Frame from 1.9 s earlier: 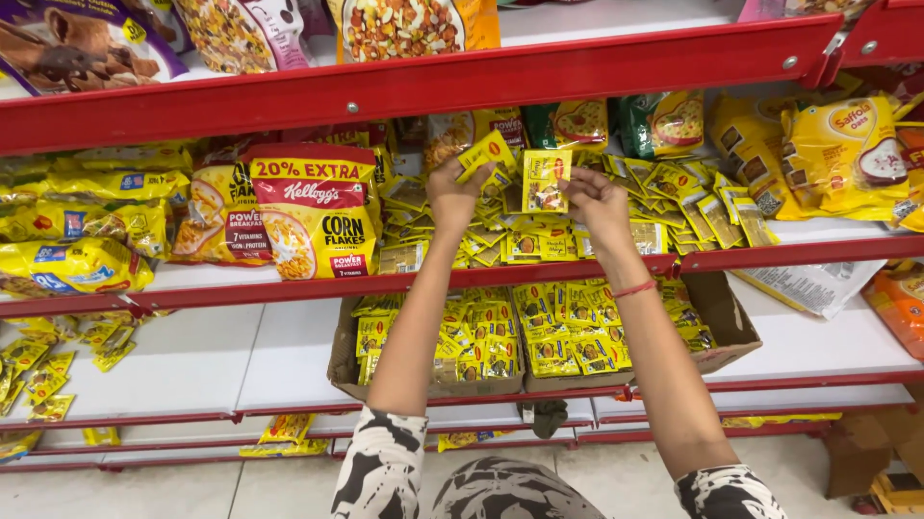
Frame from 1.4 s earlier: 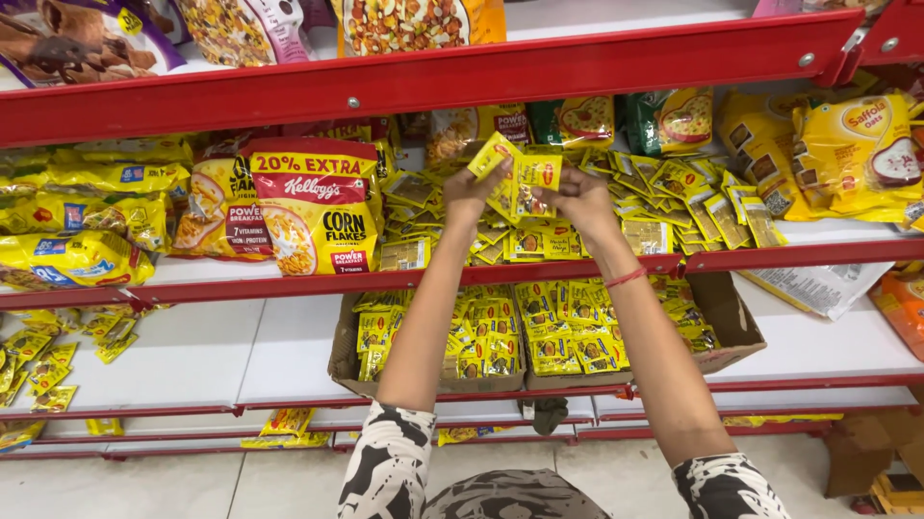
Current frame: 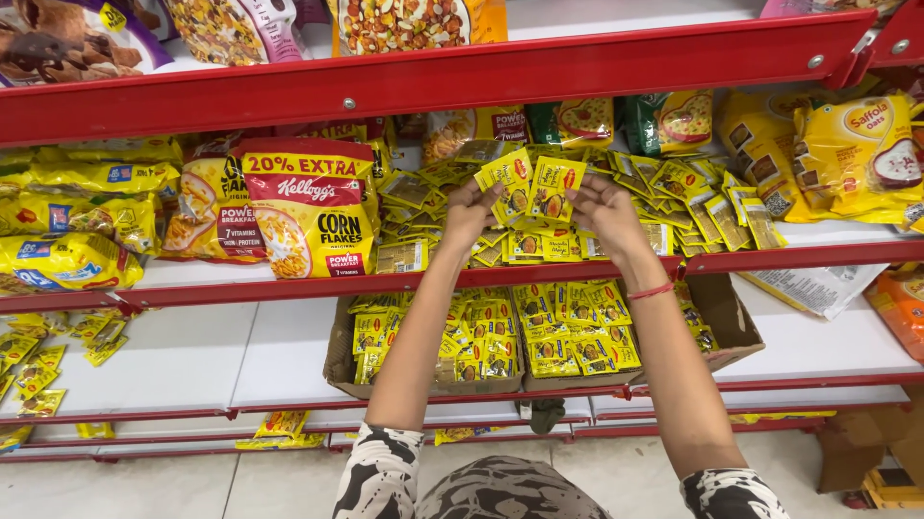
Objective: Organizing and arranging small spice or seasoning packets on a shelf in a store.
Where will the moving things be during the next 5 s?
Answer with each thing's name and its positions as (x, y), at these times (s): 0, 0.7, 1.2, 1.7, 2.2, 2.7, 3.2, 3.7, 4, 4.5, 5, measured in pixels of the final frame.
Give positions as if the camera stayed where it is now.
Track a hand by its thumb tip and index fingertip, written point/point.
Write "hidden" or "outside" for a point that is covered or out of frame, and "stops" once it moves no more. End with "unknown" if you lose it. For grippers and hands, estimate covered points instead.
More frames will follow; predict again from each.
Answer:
stack of yellow Maggi seasoning sachets: (507, 182) (518, 184) (521, 188) (527, 185) (524, 189) (506, 196) (419, 200) (415, 206) (431, 207) (475, 212) (458, 208)
yellow Maggi seasoning sachet: (554, 189) (570, 184) (565, 185) (590, 166) hidden hidden hidden hidden hidden hidden hidden
left hand: (500, 186)/(503, 183) (508, 186)/(511, 181) (517, 188)/(521, 182) (517, 186)/(521, 181) (514, 190)/(519, 183) (495, 197)/(501, 187) (404, 188)/(428, 180) (397, 191)/(419, 191) (417, 199)/(431, 191) (462, 197)/(468, 197) (455, 201)/(469, 197)
right hand: (576, 199)/(571, 181) (584, 182)/(588, 167) (583, 185)/(586, 169) (608, 165)/(623, 151) (570, 175)/(573, 168) (530, 191)/(530, 183) (478, 203)/(481, 184) (483, 207)/(480, 201) (505, 188)/(504, 183) (499, 220)/(496, 214) (488, 235)/(478, 215)

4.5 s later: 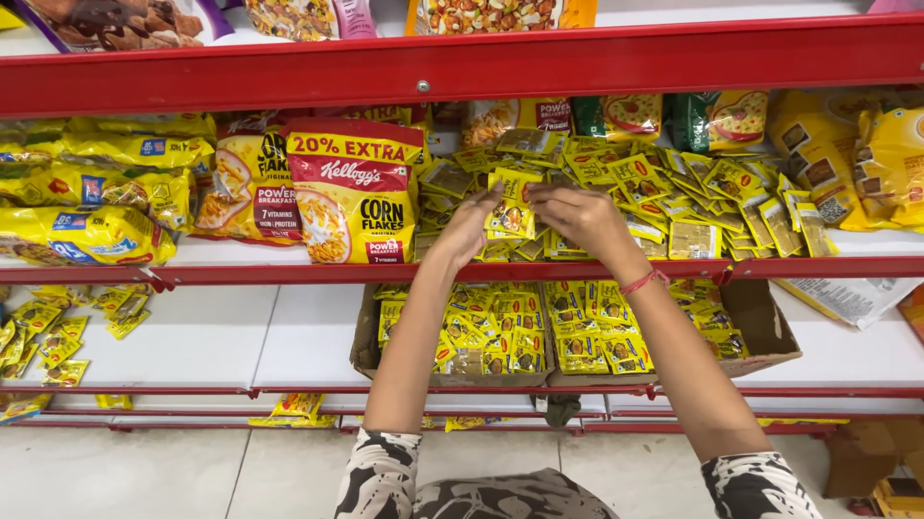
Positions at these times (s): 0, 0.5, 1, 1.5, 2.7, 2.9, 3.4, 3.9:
left hand: (499, 189)/(502, 188) (491, 192)/(504, 189) (494, 174)/(505, 160) (503, 175)/(522, 181) (490, 172)/(531, 178) (505, 181)/(529, 181) (521, 186)/(535, 188) (535, 188)/(547, 183)
right hand: (540, 215)/(537, 208) (528, 230)/(519, 209) (578, 183)/(576, 171) (554, 228)/(535, 214) (564, 230)/(557, 215) (561, 233)/(555, 222) (576, 201)/(574, 174) (565, 215)/(569, 216)

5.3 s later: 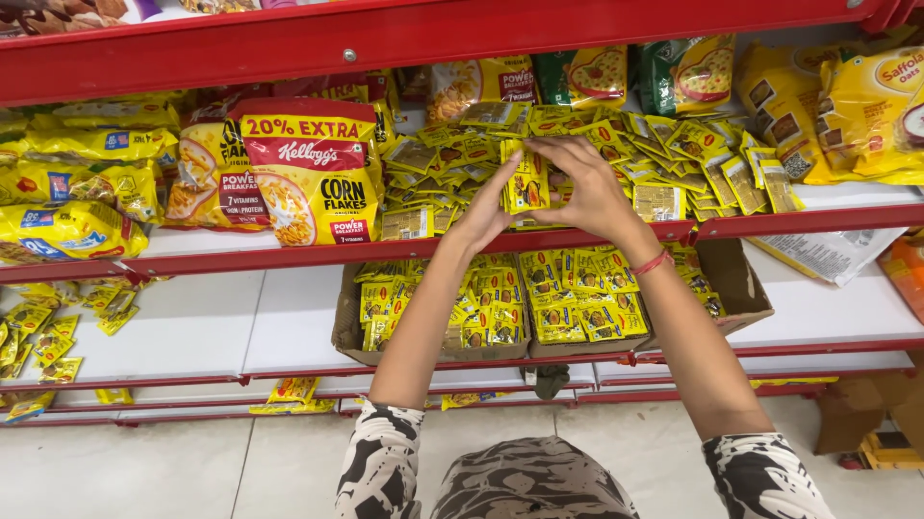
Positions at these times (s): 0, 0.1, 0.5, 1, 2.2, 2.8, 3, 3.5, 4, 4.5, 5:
stack of yellow Maggi seasoning sachets: (524, 179) (526, 177) (525, 178) (486, 179) (503, 181) (489, 173) (487, 173) (493, 179) (537, 185) (524, 180) (539, 193)
left hand: (513, 155)/(541, 158) (506, 153)/(544, 164) (496, 154)/(542, 168) (461, 151)/(501, 159) (468, 149)/(512, 159) (500, 166)/(513, 173) (495, 168)/(509, 168) (500, 168)/(510, 166) (512, 159)/(545, 167) (495, 151)/(533, 155) (548, 190)/(548, 179)
right hand: (529, 216)/(529, 144) (531, 215)/(530, 141) (529, 217)/(529, 141) (557, 195)/(561, 151) (540, 189)/(524, 182) (564, 157)/(569, 122) (564, 168)/(563, 148) (571, 163)/(560, 148) (565, 164)/(564, 143) (555, 202)/(542, 189) (533, 240)/(542, 154)

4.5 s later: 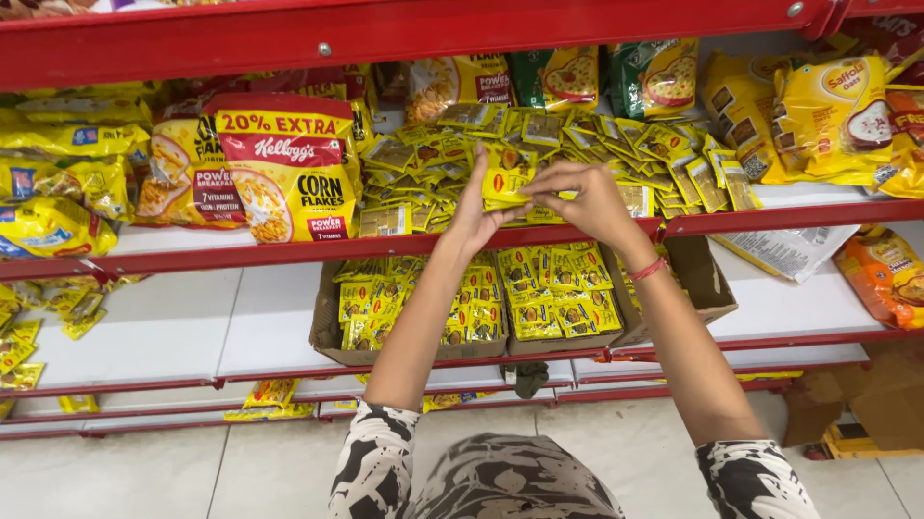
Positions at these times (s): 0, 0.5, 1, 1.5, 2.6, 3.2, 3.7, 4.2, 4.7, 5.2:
stack of yellow Maggi seasoning sachets: (507, 180) (521, 193) (520, 217) (472, 265) (418, 303) (408, 313) hidden hidden hidden hidden
left hand: (478, 151)/(514, 156) (529, 190)/(530, 180) (531, 221)/(540, 208) (456, 267)/(465, 268) (407, 311)/(407, 310) (391, 322)/(395, 320) (413, 294)/(414, 281) (498, 204)/(500, 188) (547, 165)/(546, 147) (535, 143)/(534, 136)
right hand: (537, 201)/(525, 188) (516, 239)/(524, 154) (517, 260)/(514, 176) (476, 299)/(462, 229) (425, 302)/(433, 302) (409, 287)/(415, 287) (442, 285)/(439, 275) (532, 198)/(529, 190) (573, 149)/(579, 114) (577, 155)/(575, 146)

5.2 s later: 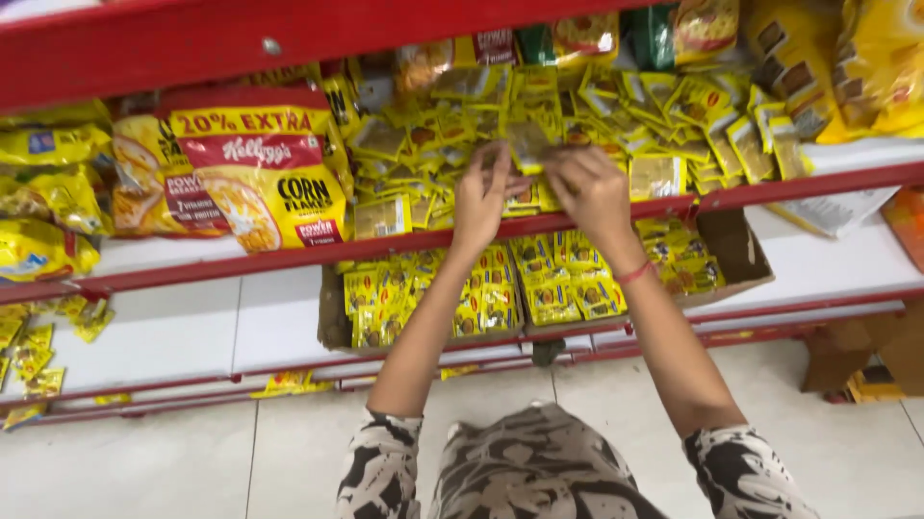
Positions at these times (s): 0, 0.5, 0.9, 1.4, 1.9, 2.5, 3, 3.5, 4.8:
pair of yellow Maggi seasoning sachets: (528, 147) (516, 155) (513, 147) (558, 152) (549, 162) (558, 160) (547, 202) (523, 227) (477, 300)
left hand: (505, 155)/(505, 142) (509, 169)/(499, 152) (491, 153)/(502, 160) (526, 173)/(540, 145) (546, 193)/(517, 138) (527, 179)/(519, 173) (528, 185)/(518, 171) (512, 239)/(508, 221) (468, 328)/(469, 291)
right hand: (551, 173)/(547, 164) (552, 190)/(540, 162) (558, 181)/(543, 164) (591, 137)/(585, 132) (581, 162)/(578, 135) (582, 164)/(583, 147) (573, 187)/(572, 175) (539, 228)/(541, 209) (506, 316)/(491, 285)

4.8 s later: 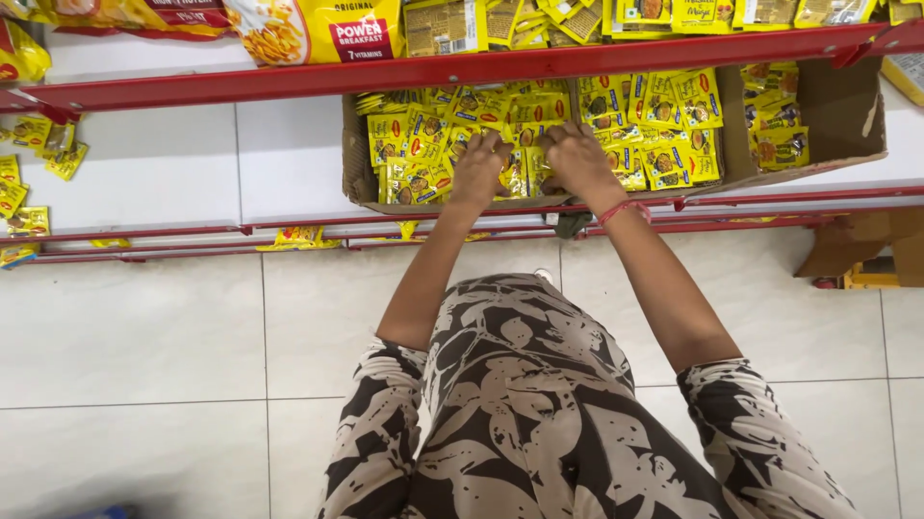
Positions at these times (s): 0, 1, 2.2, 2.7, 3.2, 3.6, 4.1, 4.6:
pair of yellow Maggi seasoning sachets: (523, 163) (555, 169) hidden hidden hidden hidden hidden hidden
yellow Maggi seasoning sachet: hidden hidden outside outside (544, 41) (476, 149) (482, 170) (498, 181)
yellow Maggi seasoning sachet: hidden hidden hidden outside (630, 3) (540, 149) (521, 171) (539, 180)
left hand: (503, 194)/(511, 149) (597, 101)/(596, 68) outside outside (548, 45)/(529, 26) (469, 149)/(457, 132) (488, 181)/(465, 173) (495, 200)/(472, 168)
right hand: (552, 185)/(540, 144) (633, 89)/(629, 70) outside outside (644, 35)/outside (544, 164)/(562, 162) (524, 183)/(516, 149) (553, 187)/(541, 149)

